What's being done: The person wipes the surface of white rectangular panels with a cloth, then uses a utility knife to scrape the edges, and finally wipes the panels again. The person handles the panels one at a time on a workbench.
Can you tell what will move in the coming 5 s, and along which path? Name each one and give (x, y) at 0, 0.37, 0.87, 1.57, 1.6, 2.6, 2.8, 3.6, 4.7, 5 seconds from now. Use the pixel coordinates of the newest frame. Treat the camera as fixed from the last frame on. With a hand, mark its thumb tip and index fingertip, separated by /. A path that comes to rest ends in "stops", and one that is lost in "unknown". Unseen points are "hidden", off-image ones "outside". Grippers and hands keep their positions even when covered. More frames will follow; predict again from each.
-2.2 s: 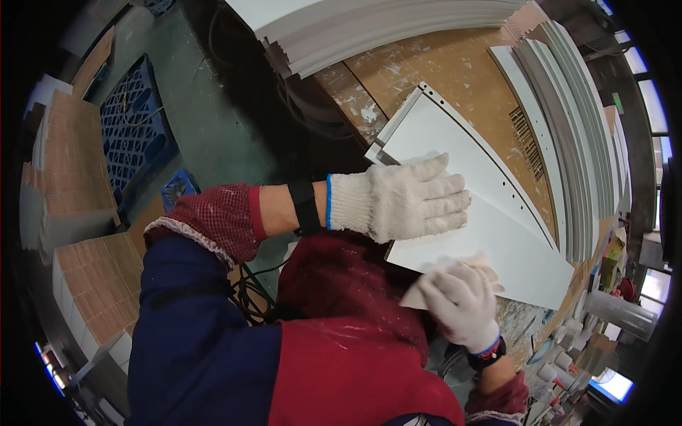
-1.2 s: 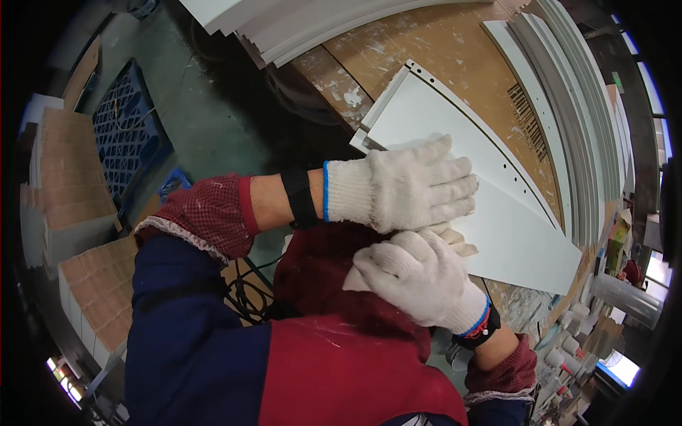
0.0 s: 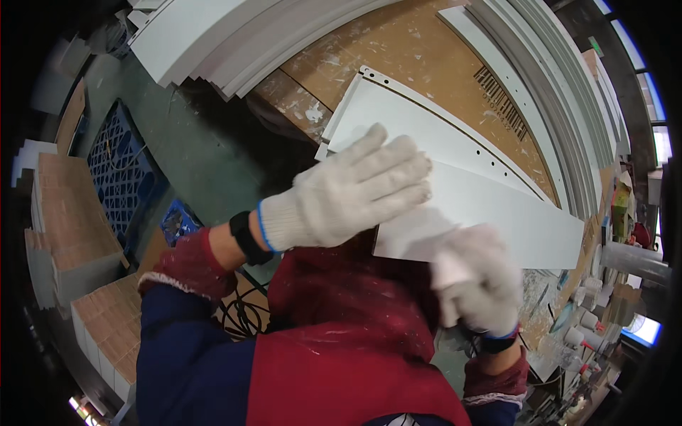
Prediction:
white rectangular panel: (490, 218) (511, 226) (522, 238) (514, 238) (511, 237) stops
beige wiping cloth: (458, 272) (557, 194) (551, 159) stops
small metal utility knife blade: hidden hidden (544, 296) (532, 279) (511, 277) (413, 262) (383, 287) (412, 271) (406, 276) (469, 262)
left hand: (385, 199)/(415, 187) (347, 184)/(365, 198) (395, 193)/(403, 209) (426, 210)/(433, 237) (425, 211)/(430, 238) (435, 221)/(435, 225) (438, 222)/(440, 224) (444, 216)/(436, 239) (449, 217)/(437, 240) (448, 223)/(433, 240)
right hand: (439, 282)/(442, 249) (569, 196)/(586, 183) (538, 304)/(543, 305) (525, 298)/(532, 286) (508, 297)/(515, 281) (419, 291)/(420, 265) (403, 305)/(401, 280) (431, 289)/(429, 269) (427, 296)/(424, 273) (470, 285)/(474, 269)

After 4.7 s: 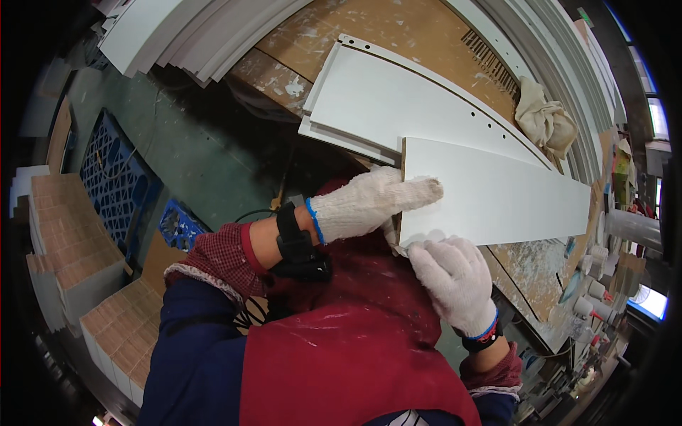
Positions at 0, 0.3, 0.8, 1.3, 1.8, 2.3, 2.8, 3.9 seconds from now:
small metal utility knife blade: (402, 250) (468, 231) (499, 223) (522, 216) (509, 188) (507, 144) hidden (485, 200)
left hand: (441, 184)/(432, 210) (441, 189)/(428, 210) (438, 182)/(434, 203) (424, 222)/(418, 237) (396, 241)/(412, 240) (428, 257)/(415, 264) (396, 266)/(393, 262) (383, 220)/(397, 212)
right hand: (427, 270)/(420, 246) (471, 255)/(474, 238) (385, 291)/(372, 268) (518, 234)/(524, 221) (511, 212)/(514, 199) (511, 161)/(513, 152) (370, 217)/(357, 192) (492, 226)/(494, 211)

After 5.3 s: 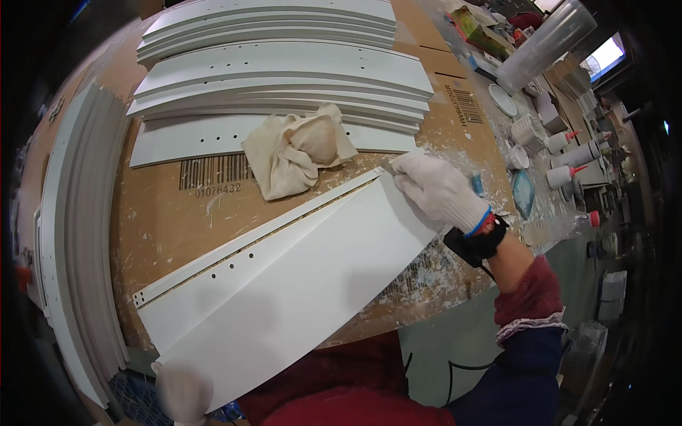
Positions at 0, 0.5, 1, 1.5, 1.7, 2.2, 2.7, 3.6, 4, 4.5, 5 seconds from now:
white rectangular panel: (325, 275) (337, 263) (336, 262) (335, 272) (328, 269) (329, 257) (330, 256) (330, 261) (328, 261) (330, 261) (297, 234)
small metal utility knife blade: (388, 167) (451, 138) (476, 182) (490, 192) (491, 197) (452, 201) (475, 187) (457, 188) (452, 191) (482, 194) (483, 193)
left hand: (189, 381)/(194, 377) (195, 384)/(195, 372) (187, 380)/(189, 371) (195, 397)/(193, 387) (198, 384)/(195, 381) (188, 372)/(192, 370) (183, 371)/(189, 368) (185, 373)/(190, 370) (186, 373)/(189, 370) (188, 370)/(189, 367) (176, 396)/(174, 386)
right hand: (412, 168)/(411, 162) (453, 152)/(457, 145) (475, 195)/(476, 189) (489, 201)/(486, 198) (492, 200)/(489, 197) (458, 216)/(457, 205) (476, 202)/(477, 194) (466, 193)/(466, 188) (453, 210)/(453, 198) (484, 202)/(485, 194) (485, 209)/(481, 199)

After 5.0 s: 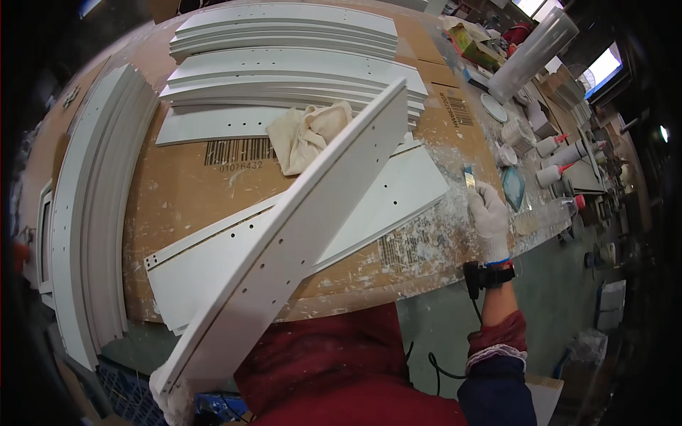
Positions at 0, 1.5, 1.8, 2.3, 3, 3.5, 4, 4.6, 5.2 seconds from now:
white rectangular panel: (304, 222) (313, 264) (320, 268) (323, 276) (330, 273) (346, 284) (338, 278) (312, 258) (303, 273)
small metal utility knife blade: (470, 181) (292, 205) (296, 209) (357, 155) (411, 131) (323, 190) (440, 134) (235, 301) hidden
left hand: (172, 376)/(171, 366) (202, 378)/(202, 368) (194, 378)/(189, 355) (179, 372)/(176, 350) (176, 365)/(176, 344) (182, 371)/(176, 355) (204, 358)/(210, 349) (183, 330)/(217, 299) (212, 320)/(238, 298)
right hand: (473, 194)/(469, 187) (318, 215)/(310, 204) (315, 219)/(314, 214) (372, 158)/(374, 151) (416, 136)/(420, 133) (344, 201)/(340, 190) (440, 142)/(444, 138) (268, 292)/(261, 284) (238, 315)/(228, 307)

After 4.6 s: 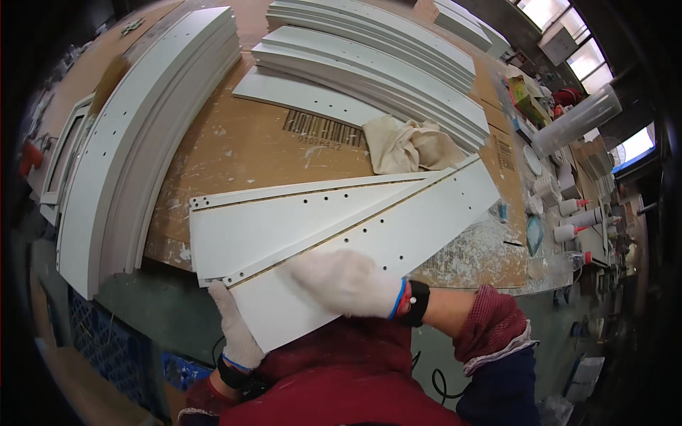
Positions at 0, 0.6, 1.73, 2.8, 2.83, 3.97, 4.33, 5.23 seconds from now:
white rectangular panel: (373, 245) (365, 255) (387, 245) (362, 258) (362, 257) (365, 265) (361, 263) (361, 277)
beige wiping cloth: (410, 145) (410, 145) (410, 145) (410, 145) (410, 145) (410, 145) (399, 149) (441, 170)
small metal utility knife blade: (280, 266) hidden (305, 300) (496, 199) (491, 196) (489, 225) hidden hidden
left hand: (216, 282)/(259, 260) (246, 280)/(280, 265) (267, 310)/(272, 285) (175, 309)/(186, 298) (176, 310)/(186, 299) (176, 319)/(180, 313) (182, 318)/(188, 311) (189, 324)/(190, 311)
right hand: (320, 266)/(314, 257) (285, 280)/(277, 270) (325, 316)/(312, 303) (495, 210)/(493, 209) (492, 208)/(490, 206) (504, 222)/(504, 219) (427, 167)/(424, 136) (456, 180)/(452, 165)

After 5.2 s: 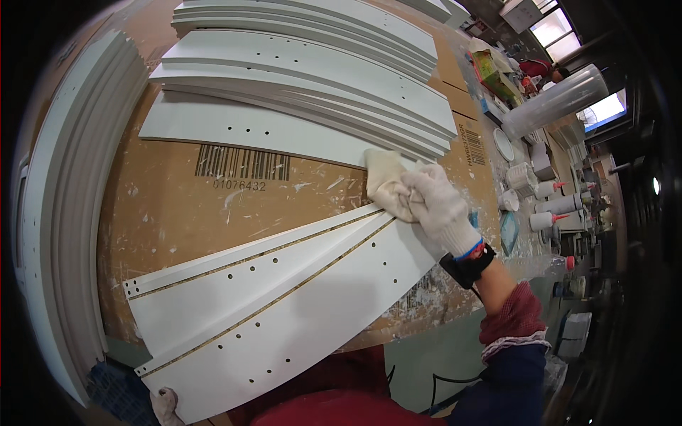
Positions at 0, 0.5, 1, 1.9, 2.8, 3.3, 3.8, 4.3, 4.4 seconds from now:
white rectangular panel: (320, 305) (323, 308) (322, 300) (335, 300) (334, 298) (329, 294) (320, 297) (315, 308) (313, 307)
beige wiping cloth: (394, 185) (434, 177) (407, 182) (438, 170) (379, 202) (269, 294) (457, 201) (198, 394) outside
left hand: (168, 389)/(165, 371) (173, 385)/(172, 369) (174, 388)/(170, 370) (182, 386)/(177, 370) (177, 376)/(181, 372) (181, 365)/(188, 350) (202, 371)/(183, 349) (167, 350)/(198, 327) (164, 352)/(195, 322)
right hand: (413, 197)/(407, 179) (449, 179)/(451, 169) (406, 197)/(410, 181) (435, 182)/(438, 168) (391, 216)/(387, 204) (276, 343)/(260, 333) (453, 207)/(454, 194) outside/(226, 423) outside

